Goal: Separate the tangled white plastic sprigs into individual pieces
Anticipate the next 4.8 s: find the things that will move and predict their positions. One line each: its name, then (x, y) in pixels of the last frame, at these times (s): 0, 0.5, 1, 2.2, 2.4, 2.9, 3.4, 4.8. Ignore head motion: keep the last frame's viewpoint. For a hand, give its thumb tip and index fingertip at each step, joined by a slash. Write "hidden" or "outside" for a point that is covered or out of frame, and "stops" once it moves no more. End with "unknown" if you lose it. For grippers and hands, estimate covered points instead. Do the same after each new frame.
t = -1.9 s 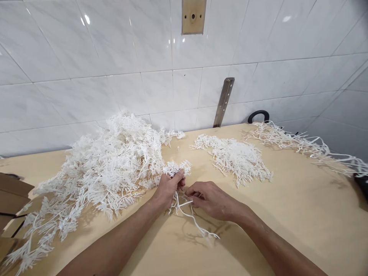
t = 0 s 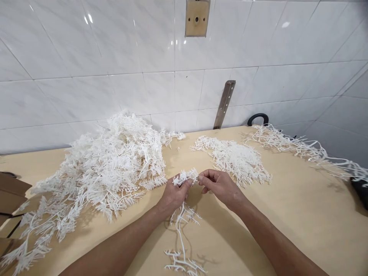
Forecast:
white branched plastic sprig: (183, 205) (183, 206) (182, 204) (187, 198) stops
left hand: (194, 179)/(189, 187) (197, 181)/(194, 182) (196, 182)/(193, 180) (194, 175)/(188, 187) (195, 176)/(189, 187) (198, 182)/(191, 185) (196, 180)/(191, 183) (196, 178)/(186, 189)
right hand: (199, 176)/(199, 182) (201, 176)/(199, 180) (200, 179)/(198, 183) (197, 177)/(195, 178) (196, 177)/(194, 178) (198, 178)/(195, 180) (213, 166)/(212, 167) (196, 181)/(195, 185)

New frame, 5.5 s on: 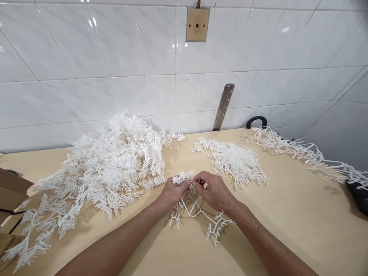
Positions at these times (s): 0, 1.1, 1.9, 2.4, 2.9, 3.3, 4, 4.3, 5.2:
white branched plastic sprig: (186, 200) (186, 202) (184, 192) (182, 193) (181, 192) (182, 192) (182, 188) (183, 188) (180, 189)
right hand: (196, 182)/(193, 186) (193, 182)/(192, 184) (213, 167)/(212, 166) (193, 179)/(190, 180) (193, 179)/(190, 180) (192, 180)/(191, 183) (191, 185)/(192, 189) (192, 186)/(192, 188) (191, 181)/(188, 181)

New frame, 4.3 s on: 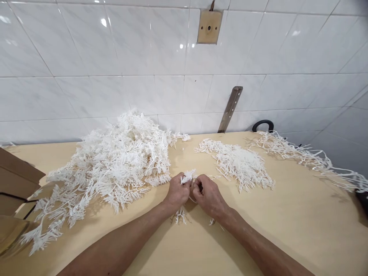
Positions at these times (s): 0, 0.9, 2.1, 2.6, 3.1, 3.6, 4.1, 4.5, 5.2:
white branched plastic sprig: (188, 186) (186, 187) (183, 193) (196, 191) (195, 192) (191, 194) (193, 193) (196, 202) (200, 196)
right hand: (197, 185)/(198, 187) (197, 180)/(194, 180) (194, 186)/(191, 189) (234, 164)/(235, 165) (216, 169)/(215, 168) (206, 184)/(206, 190) (208, 173)/(205, 178) (206, 174)/(201, 176) (206, 179)/(209, 185)

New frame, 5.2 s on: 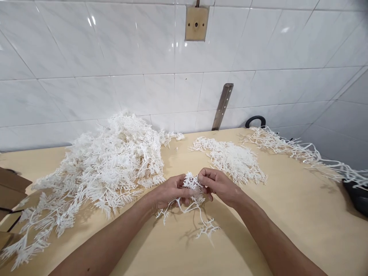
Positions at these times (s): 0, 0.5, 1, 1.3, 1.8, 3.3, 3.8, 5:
white branched plastic sprig: (192, 196) (191, 192) (190, 193) (190, 194) (190, 193) (194, 181) (192, 181) (194, 186)
left hand: (199, 195)/(199, 188) (189, 175)/(184, 183) (194, 182)/(188, 181) (195, 186)/(193, 185) (191, 177)/(187, 178) (191, 177)/(190, 181) (189, 176)/(187, 179) (188, 184)/(192, 182)
right hand: (198, 178)/(201, 185) (199, 179)/(202, 185) (198, 178)/(198, 184) (198, 177)/(200, 184) (197, 179)/(199, 186) (197, 182)/(197, 185) (196, 190)/(194, 184) (197, 180)/(199, 183)

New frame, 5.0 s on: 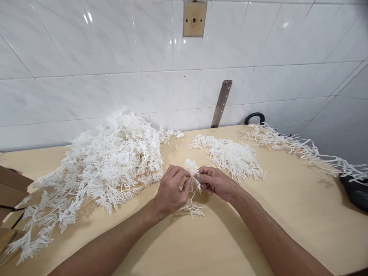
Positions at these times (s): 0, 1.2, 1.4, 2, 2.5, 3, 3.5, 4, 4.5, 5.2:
left hand: (188, 180)/(191, 179) (194, 178)/(188, 184) (195, 179)/(188, 185) (192, 178)/(185, 186) (193, 178)/(185, 186) (192, 174)/(187, 185) (193, 175)/(184, 184) (193, 175)/(187, 186) (196, 181)/(185, 188) (193, 181)/(185, 186)

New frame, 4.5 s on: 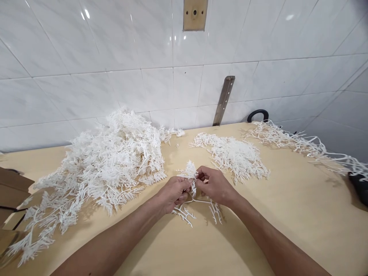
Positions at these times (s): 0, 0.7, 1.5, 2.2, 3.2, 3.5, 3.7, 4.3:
right hand: (195, 182)/(196, 182) (199, 175)/(199, 178) (194, 180)/(198, 187) (217, 166)/(214, 165) (194, 180)/(193, 183) (196, 182)/(194, 187) (197, 183)/(195, 188) (210, 168)/(208, 172)

